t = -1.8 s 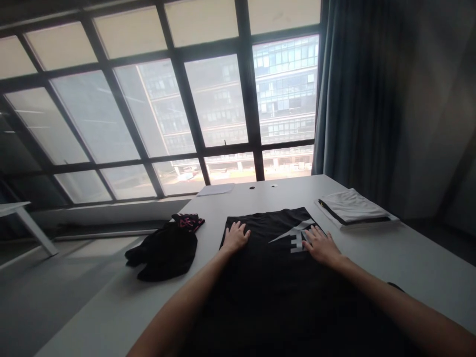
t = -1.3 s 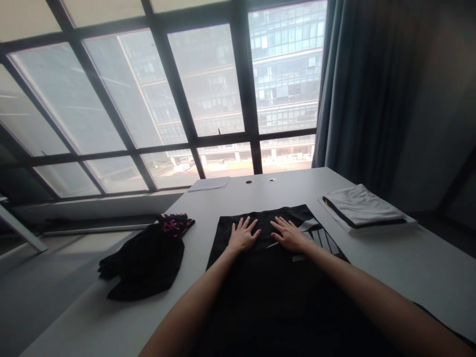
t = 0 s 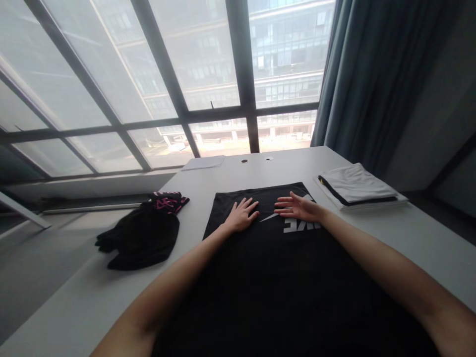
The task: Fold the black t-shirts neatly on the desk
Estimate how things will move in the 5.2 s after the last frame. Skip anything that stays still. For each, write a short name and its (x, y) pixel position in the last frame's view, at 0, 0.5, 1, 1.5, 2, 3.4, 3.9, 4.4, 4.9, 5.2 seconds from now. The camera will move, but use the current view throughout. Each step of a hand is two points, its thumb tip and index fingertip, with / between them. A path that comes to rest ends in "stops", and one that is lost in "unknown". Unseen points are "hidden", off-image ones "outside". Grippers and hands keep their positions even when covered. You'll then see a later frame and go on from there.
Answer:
black Nike t-shirt: (274, 260) (275, 261) (274, 263) (276, 278) (273, 287) (273, 280) (278, 294) (278, 298) stops
left hand: (259, 213)/(258, 202) (237, 195)/(244, 195) (234, 217)/(238, 209) (242, 319)/(244, 282) (194, 338)/(211, 313) (190, 330)/(187, 289) outside outside outside unknown
right hand: (290, 192)/(280, 197) (295, 191)/(286, 194) (285, 204)/(279, 201) (299, 280)/(292, 254) (314, 276)/(307, 254) (313, 276)/(307, 255) outside/(294, 343) (320, 341)/(303, 306) outside/(298, 322) outside/(298, 327)

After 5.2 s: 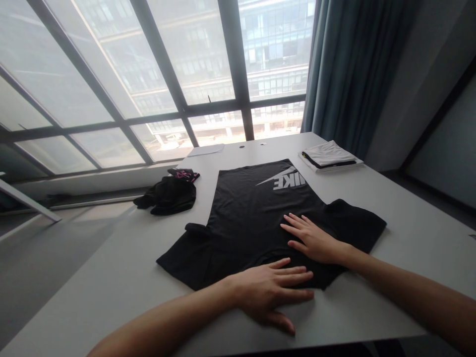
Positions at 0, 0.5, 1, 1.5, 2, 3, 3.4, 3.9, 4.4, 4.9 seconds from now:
left hand: (299, 343)/(321, 300) (276, 259)/(282, 235) (276, 261)/(285, 238) unknown
right hand: (289, 242)/(279, 226) (293, 228)/(288, 213) (300, 216)/(292, 211) (314, 198)/(304, 200) (310, 201)/(295, 209) (293, 174)/(283, 186) (297, 155)/(289, 158) (292, 149)/(284, 149) (280, 163)/(271, 171) (265, 170)/(256, 179)

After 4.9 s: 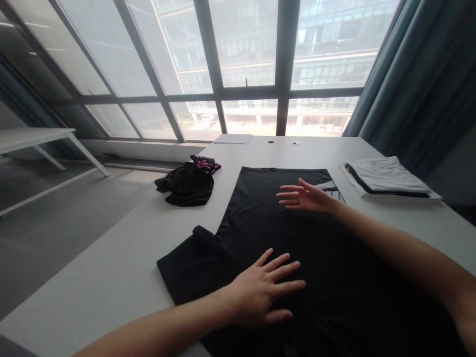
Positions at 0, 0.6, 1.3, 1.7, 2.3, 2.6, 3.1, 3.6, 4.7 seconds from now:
left hand: (293, 323)/(309, 286) (252, 223)/(265, 226) (256, 229)/(263, 231) (257, 231)/(264, 235) (256, 230)/(262, 234) (255, 229)/(262, 232) (255, 229)/(261, 230) (252, 226)/(258, 226) (256, 227)/(264, 228)
right hand: (297, 181)/(283, 189) (265, 208)/(258, 216) (241, 191)/(235, 203) (251, 160)/(247, 161) (229, 199)/(222, 197) (268, 193)/(263, 199) (337, 171)/(327, 171) (336, 223)/(320, 220) (345, 231)/(329, 226)

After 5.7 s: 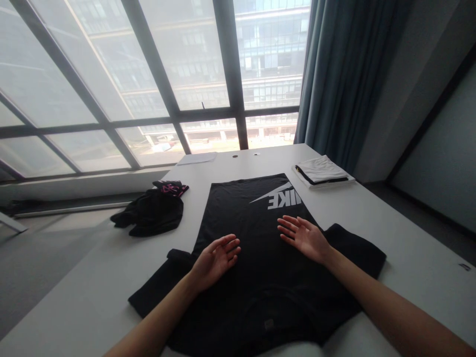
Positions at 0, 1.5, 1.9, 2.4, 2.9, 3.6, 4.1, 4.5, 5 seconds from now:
left hand: (228, 240)/(234, 237) (230, 238)/(235, 235) (230, 239)/(236, 235) (233, 241)/(238, 237) (234, 241)/(238, 238) (261, 291)/(271, 268) (263, 296)/(277, 277) outside outside
right hand: (295, 219)/(286, 216) (319, 200)/(298, 201) (303, 214)/(285, 220) (327, 198)/(313, 197) (308, 210)/(295, 211) (308, 209)/(298, 209) (298, 215)/(290, 218) (292, 221)/(287, 224) (289, 223)/(286, 227)

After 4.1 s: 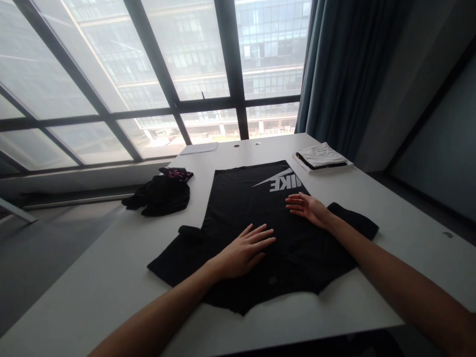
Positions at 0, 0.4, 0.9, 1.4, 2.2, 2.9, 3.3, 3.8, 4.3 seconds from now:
left hand: (266, 256)/(279, 241) (295, 323)/(312, 308) (307, 333)/(321, 307) outside/(329, 327) (292, 304)/(306, 271) (222, 228)/(226, 214) (174, 252)/(167, 242) (159, 270)/(152, 276) (191, 239)/(189, 241)
right hand: (298, 194)/(290, 197) (292, 199)/(287, 203) (289, 202)/(287, 205) (288, 202)/(287, 205) (290, 203)/(286, 206) (289, 207)/(286, 209) (290, 208)/(286, 209) (289, 208)/(286, 209) (222, 223)/(225, 227)

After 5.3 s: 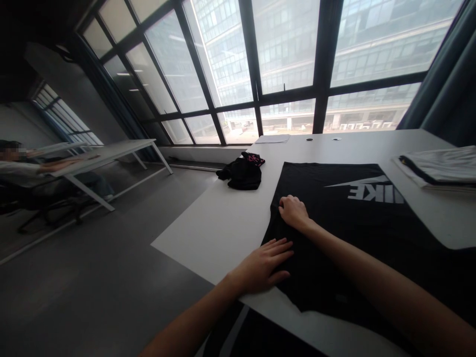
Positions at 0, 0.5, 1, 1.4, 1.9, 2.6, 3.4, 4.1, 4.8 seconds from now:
left hand: (290, 278)/(298, 253) (267, 225)/(276, 220) (278, 215)/(282, 206) (278, 215)/(280, 210) (276, 212)/(280, 206) (270, 264)/(288, 244) (272, 207)/(278, 198) (271, 210)/(281, 204) (291, 231)/(289, 212)
right hand: (281, 206)/(280, 207) (277, 204)/(279, 204) (284, 264)/(281, 257) (286, 254)/(288, 260) (303, 251)/(297, 251) (307, 249)/(303, 252) (284, 235)/(279, 220) (287, 235)/(284, 225) (306, 214)/(295, 207)

